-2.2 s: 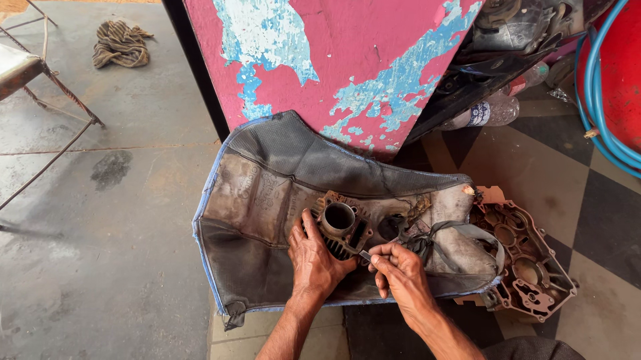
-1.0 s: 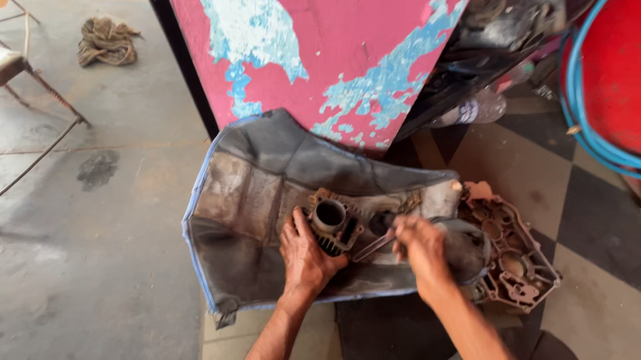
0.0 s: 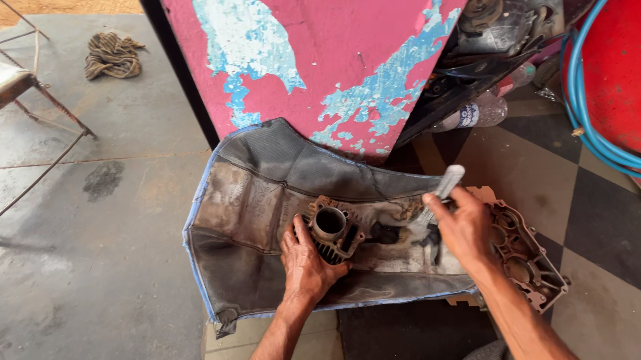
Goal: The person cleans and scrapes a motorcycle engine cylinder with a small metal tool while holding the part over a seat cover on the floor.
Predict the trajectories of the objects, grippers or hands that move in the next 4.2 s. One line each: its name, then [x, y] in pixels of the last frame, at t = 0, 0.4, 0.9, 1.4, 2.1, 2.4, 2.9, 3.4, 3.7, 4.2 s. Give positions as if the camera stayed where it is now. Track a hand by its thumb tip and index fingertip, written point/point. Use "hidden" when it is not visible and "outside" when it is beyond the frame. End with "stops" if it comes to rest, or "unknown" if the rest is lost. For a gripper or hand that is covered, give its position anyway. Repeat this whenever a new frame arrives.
flat metal scraper chisel: [439, 198] [437, 230] [437, 202] [392, 254] [381, 238] [379, 250] [377, 241] [372, 234] [391, 253] [378, 241]
right hand: [427, 202]/[430, 201] [449, 223]/[449, 229] [454, 227]/[444, 207] [398, 269]/[392, 253] [383, 251]/[378, 236] [385, 264]/[381, 251] [382, 252]/[380, 240] [373, 233]/[369, 224] [398, 259]/[394, 246] [388, 251]/[384, 242]

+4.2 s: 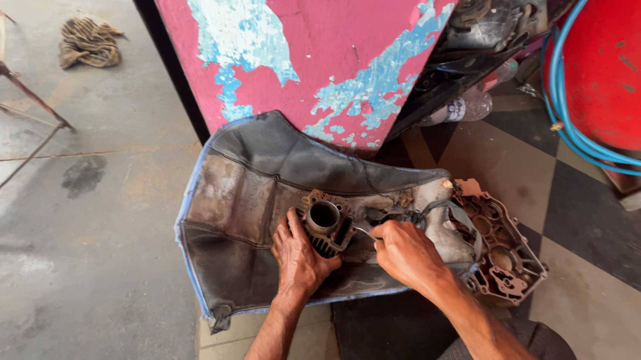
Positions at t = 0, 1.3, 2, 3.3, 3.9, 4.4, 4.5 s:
flat metal scraper chisel: [372, 235] [377, 239] [379, 229] [380, 241] [370, 238] [385, 230] [380, 243]

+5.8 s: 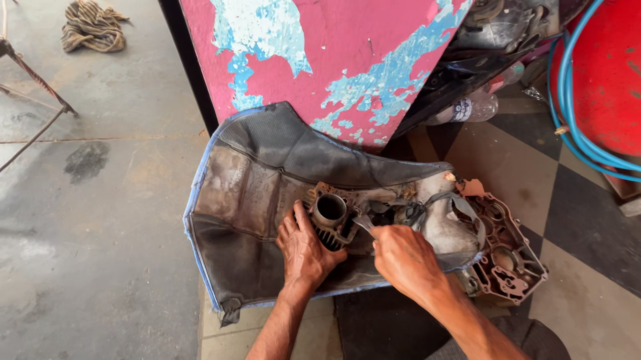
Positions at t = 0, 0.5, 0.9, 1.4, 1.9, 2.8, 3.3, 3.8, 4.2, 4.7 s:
flat metal scraper chisel: [373, 231] [374, 230] [376, 227] [383, 248] [380, 233] [397, 243] [391, 236] [377, 226] [391, 232] [380, 230]
right hand: [385, 244]/[378, 232] [382, 237]/[377, 229] [382, 238]/[379, 229] [391, 251]/[385, 241] [385, 242]/[382, 233] [400, 252]/[395, 235] [400, 249]/[388, 233] [385, 244]/[379, 231] [395, 243]/[393, 232] [393, 240]/[387, 233]

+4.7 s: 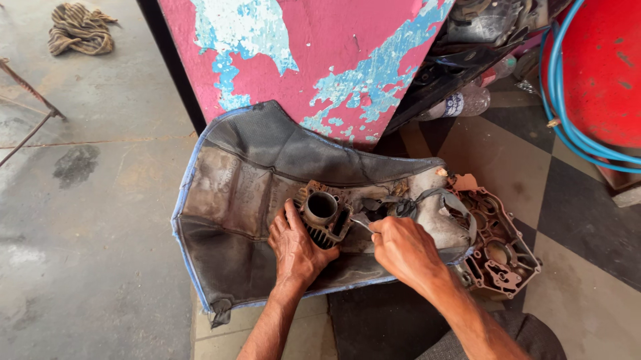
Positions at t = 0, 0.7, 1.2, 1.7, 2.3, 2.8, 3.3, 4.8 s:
flat metal scraper chisel: [371, 228] [370, 231] [359, 209] [372, 237] [373, 246] [377, 234] [383, 222] [353, 235]
left hand: [338, 248]/[286, 201] [337, 250]/[287, 200] [335, 250]/[285, 202] [337, 252]/[286, 201] [293, 295]/[276, 259] [271, 305]/[252, 268] [332, 301]/[318, 260] [334, 257]/[283, 203]
right hand: [383, 238]/[377, 231] [377, 241]/[375, 229] [364, 217]/[364, 212] [373, 249]/[380, 230] [375, 254]/[378, 235] [379, 248]/[381, 228] [388, 241]/[387, 228] [361, 244]/[358, 233]

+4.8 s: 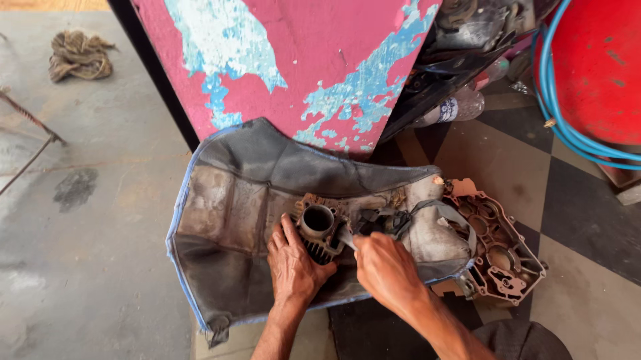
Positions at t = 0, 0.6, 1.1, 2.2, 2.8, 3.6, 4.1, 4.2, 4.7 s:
finned engine cylinder: [319, 228] [321, 228] [327, 224] [332, 226] stops
flat metal scraper chisel: [353, 243] [371, 244] [375, 242] [375, 237] [372, 237] [369, 238] [355, 227] [354, 224] [368, 231]
left hand: [334, 266]/[282, 214] [334, 265]/[283, 211] [338, 263]/[289, 211] [343, 259]/[309, 199] [345, 260]/[298, 200] [342, 267]/[300, 203] [336, 281]/[300, 218] [333, 287]/[303, 227] [332, 299]/[317, 271]
right hand: [360, 252]/[357, 241] [373, 256]/[374, 239] [377, 254]/[377, 238] [378, 248]/[377, 232] [376, 250]/[379, 235] [372, 248]/[373, 233] [355, 243]/[359, 222] [356, 242]/[361, 223] [364, 241]/[371, 238]

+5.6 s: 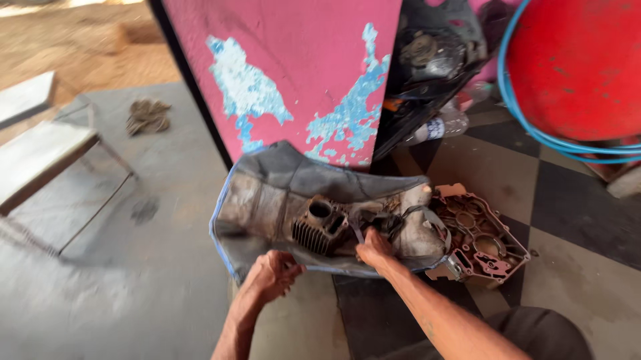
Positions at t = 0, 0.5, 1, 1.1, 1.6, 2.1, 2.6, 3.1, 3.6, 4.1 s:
left hand: [303, 265]/[295, 272] [332, 253]/[290, 211] [332, 250]/[291, 210] [332, 250]/[291, 210] [331, 253]/[290, 212] [329, 257]/[292, 213] [325, 256]/[288, 212] stops
right hand: [361, 246]/[366, 240] [362, 242]/[365, 232] [358, 233]/[357, 224] [354, 231]/[355, 221] [355, 235]/[356, 227] [357, 236]/[359, 230] [361, 234]/[362, 227] [357, 232]/[356, 226] [360, 232]/[359, 226] [363, 247]/[363, 240]

